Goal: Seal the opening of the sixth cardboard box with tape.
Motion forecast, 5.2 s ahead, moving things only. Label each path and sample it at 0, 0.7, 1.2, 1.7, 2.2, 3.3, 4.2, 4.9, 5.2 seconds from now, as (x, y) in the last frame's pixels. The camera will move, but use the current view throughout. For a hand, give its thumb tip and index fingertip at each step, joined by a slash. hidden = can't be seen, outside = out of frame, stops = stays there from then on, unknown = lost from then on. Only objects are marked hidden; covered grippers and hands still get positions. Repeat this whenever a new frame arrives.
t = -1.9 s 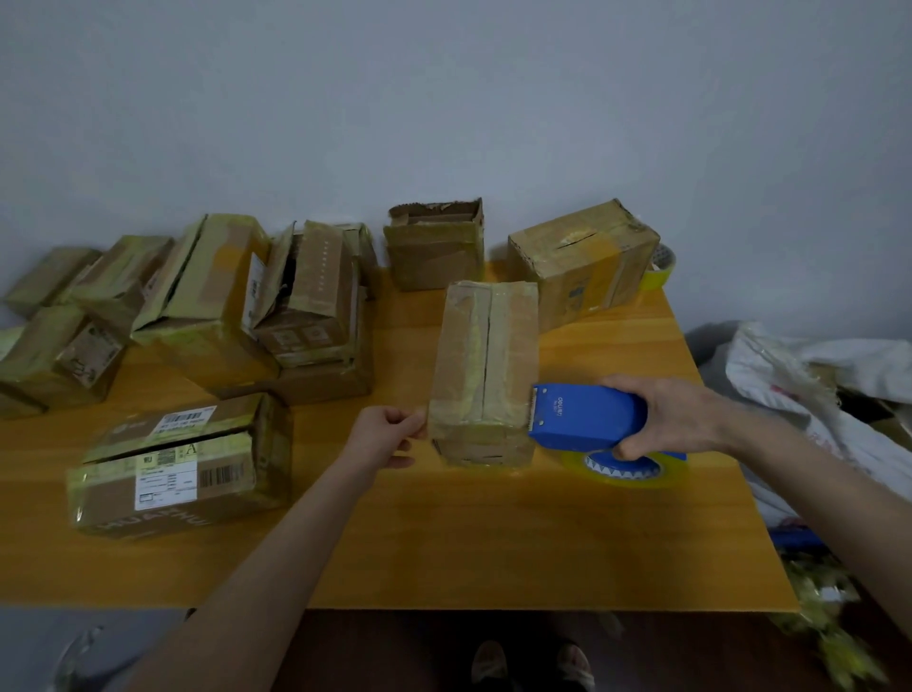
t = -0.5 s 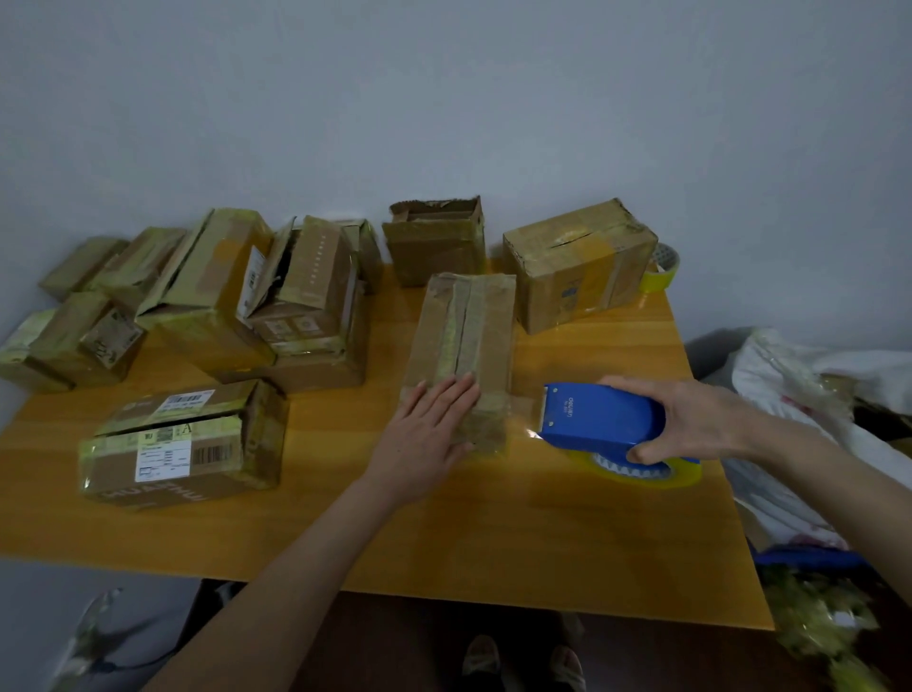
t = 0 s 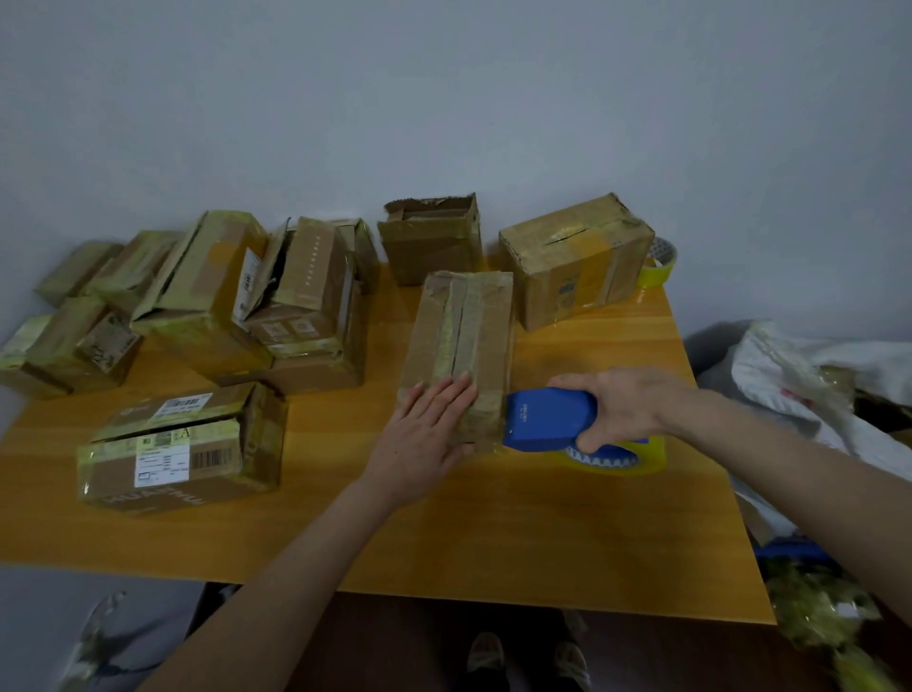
long plain taped cardboard box: (459, 360) (459, 360) (459, 360) (458, 359) (458, 360) (458, 354) (444, 377) (469, 381) (474, 374)
blue tape dispenser with yellowish roll: (581, 428) (589, 420) (568, 441) stops
left hand: (473, 442)/(471, 386) (482, 438)/(476, 381) (407, 399)/(400, 363) (423, 394)/(395, 366) (418, 410)/(409, 391) (440, 380)/(404, 354) (419, 424)/(432, 358) (451, 376)/(413, 347) (451, 374)/(416, 341)
right hand: (573, 443)/(539, 380) (577, 391)/(585, 377) (592, 413)/(602, 417) (477, 386)/(517, 358) (489, 401)/(505, 355) (472, 380)/(496, 362) (472, 362)/(522, 308) (486, 377)/(523, 414) (474, 385)/(505, 386)

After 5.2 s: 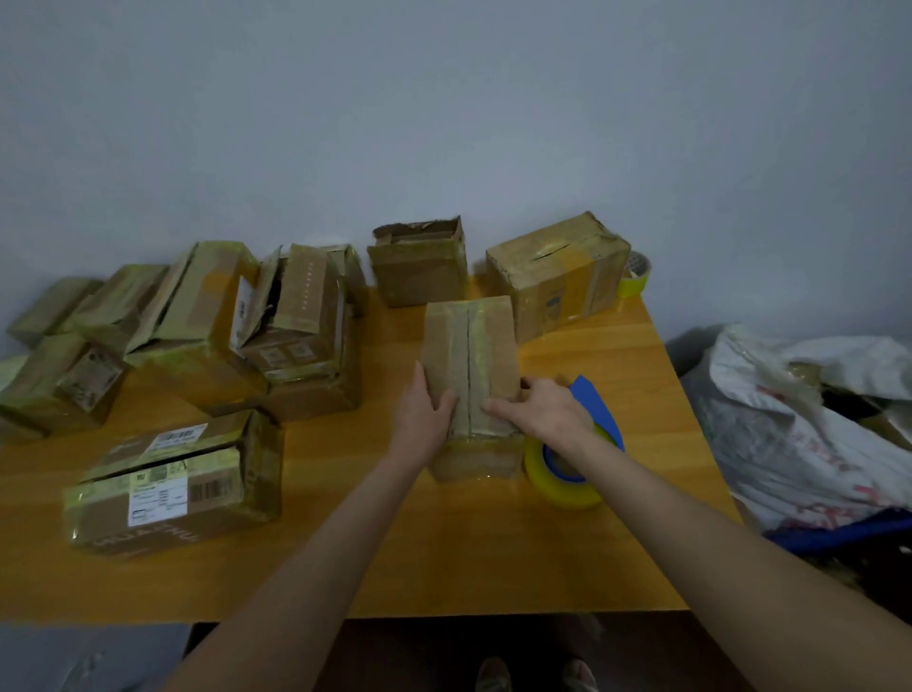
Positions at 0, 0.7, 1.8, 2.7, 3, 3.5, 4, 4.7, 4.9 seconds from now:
blue tape dispenser with yellowish roll: (574, 448) (573, 439) (544, 381) (543, 386) (544, 391) (564, 396) (543, 392) (529, 405) (551, 412)
left hand: (453, 387)/(415, 358) (481, 442)/(486, 385) (460, 361)/(470, 373) (478, 373)/(489, 378) (486, 378)/(492, 375) (411, 360)/(417, 362) (480, 381)/(482, 383) (449, 396)/(452, 398) (406, 402)/(404, 404)
right hand: (477, 397)/(505, 396) (582, 436)/(612, 426) (565, 416)/(533, 350) (572, 402)/(532, 346) (573, 406)/(528, 349) (586, 422)/(552, 361) (571, 419)/(533, 352) (538, 441)/(515, 368) (564, 443)/(533, 382)

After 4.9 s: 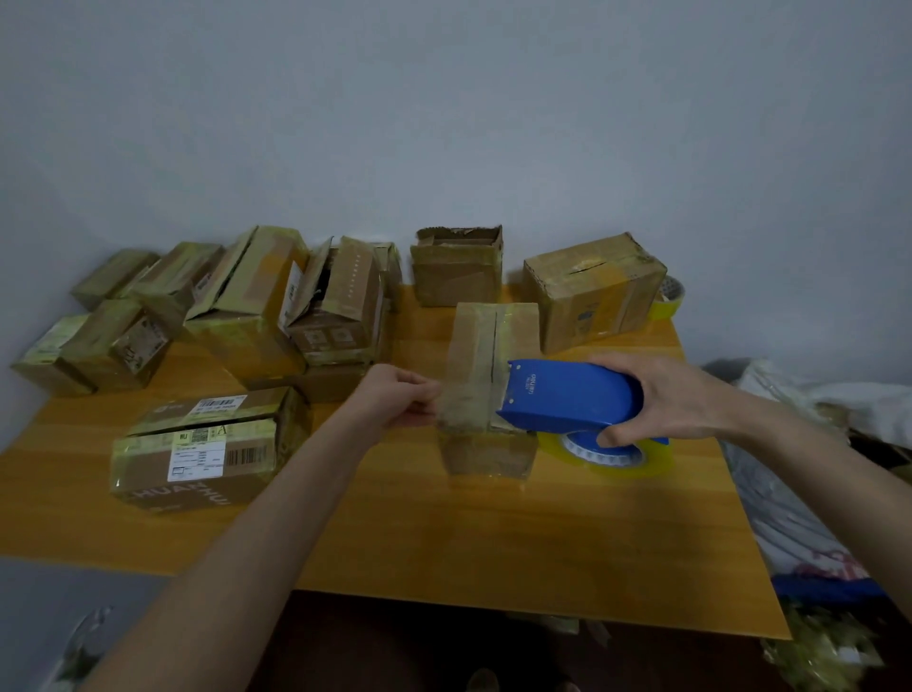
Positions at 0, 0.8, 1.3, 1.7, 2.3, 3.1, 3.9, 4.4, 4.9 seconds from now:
blue tape dispenser with yellowish roll: (587, 410) (626, 432) (606, 443) (608, 442) (640, 450) (615, 451) (591, 453) stops
left hand: (441, 391)/(439, 393) (414, 407)/(413, 412) (433, 429)/(408, 410) (533, 445)/(536, 396) (526, 459)/(532, 406) (527, 456)/(528, 403) (486, 408)/(480, 392) (421, 389)/(420, 387) (448, 411)/(435, 394)
right hand: (594, 442)/(568, 383) (647, 464)/(614, 403) (628, 483)/(596, 426) (602, 468)/(587, 401) (648, 476)/(613, 402) (603, 460)/(570, 413) (604, 426)/(600, 443) (544, 396)/(567, 388) (519, 404)/(534, 397)

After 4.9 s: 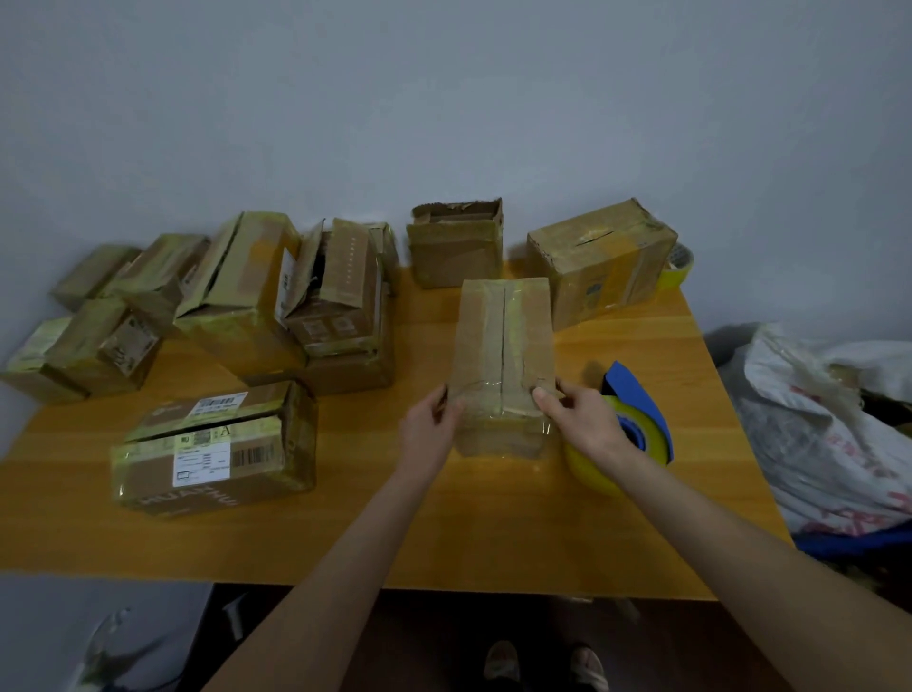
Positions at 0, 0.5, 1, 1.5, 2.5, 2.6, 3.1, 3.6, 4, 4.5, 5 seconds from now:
long plain taped cardboard box: (503, 367) (503, 364) (504, 360) (503, 358) (510, 362) (512, 361) (508, 344) (385, 155) (73, 82) (47, 306) (36, 444)
left hand: (462, 397)/(446, 379) (459, 409)/(451, 397) (490, 419)/(444, 383) (474, 403)/(458, 371) (458, 365)/(455, 379) (446, 359)/(433, 365) (479, 357)/(455, 326) (322, 212)/(305, 151) outside outside outside
right hand: (535, 385)/(549, 376) (533, 410)/(549, 362) (504, 417)/(548, 380) (539, 413)/(541, 381) (527, 364)/(559, 366) (529, 355)/(570, 348) (508, 353)/(547, 332) (381, 187)/(436, 155) (0, 134)/(79, 85) outside outside

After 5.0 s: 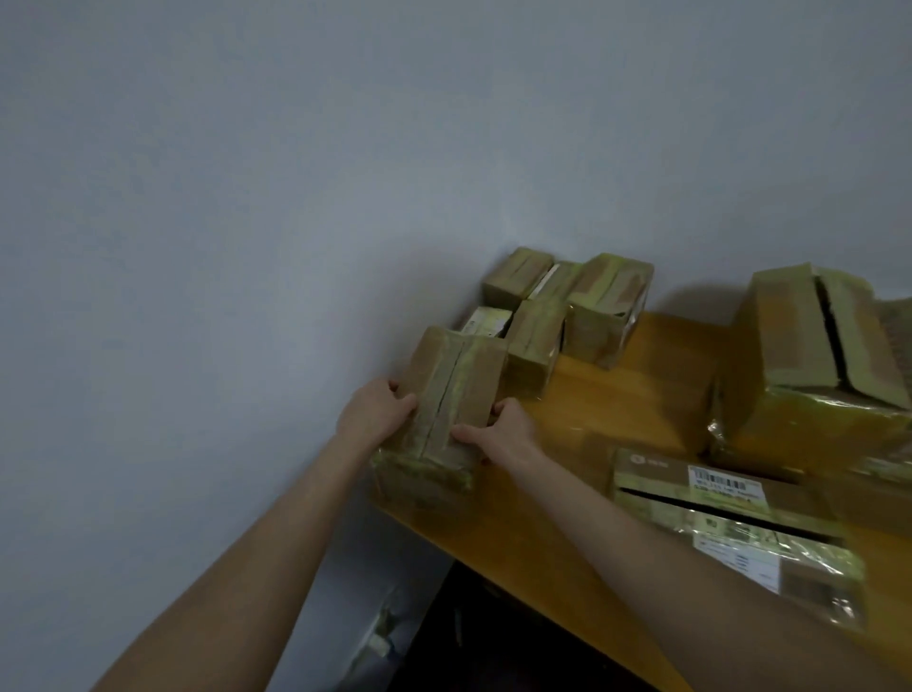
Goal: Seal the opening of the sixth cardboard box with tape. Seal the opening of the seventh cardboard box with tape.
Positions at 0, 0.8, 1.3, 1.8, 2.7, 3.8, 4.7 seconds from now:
cardboard box with white shipping label and barcode: (734, 535) (704, 544) (888, 618) outside outside outside outside
left hand: (415, 393)/(400, 384) (630, 445)/(581, 408) (818, 556)/(768, 503) outside outside outside outside
right hand: (450, 427)/(486, 414) (686, 459)/(714, 453) outside outside outside outside outside

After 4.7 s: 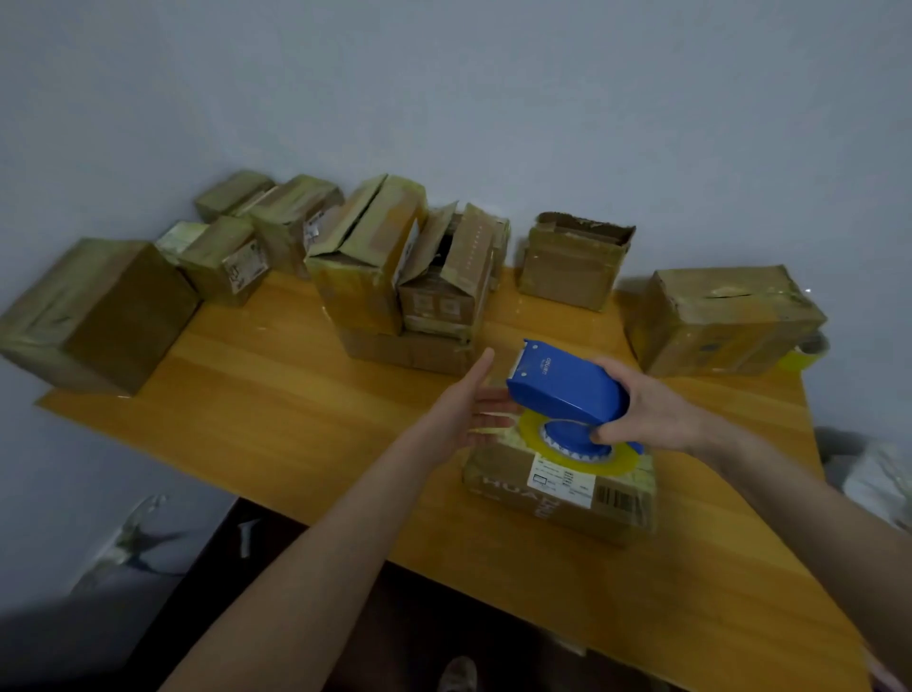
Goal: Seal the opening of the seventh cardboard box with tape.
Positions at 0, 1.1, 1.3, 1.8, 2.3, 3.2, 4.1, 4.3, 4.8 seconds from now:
blue tape dispenser with yellowish roll: (573, 404) (586, 417) (585, 417) (582, 415) (612, 436) (633, 454) (655, 495) (660, 497) (672, 509)
left hand: (490, 353)/(518, 397) (448, 406)/(447, 423) (463, 408)/(460, 424) (508, 434)/(510, 400) (522, 487)/(505, 413) (559, 458)/(553, 413) (597, 480)/(584, 425) (595, 480)/(582, 426) (637, 483)/(634, 439)
right hand: (587, 445)/(570, 376) (586, 436)/(563, 372) (590, 434)/(569, 370) (583, 430)/(569, 364) (629, 452)/(603, 388) (645, 466)/(626, 392) (692, 519)/(672, 446) (708, 527)/(684, 448) (704, 538)/(695, 464)

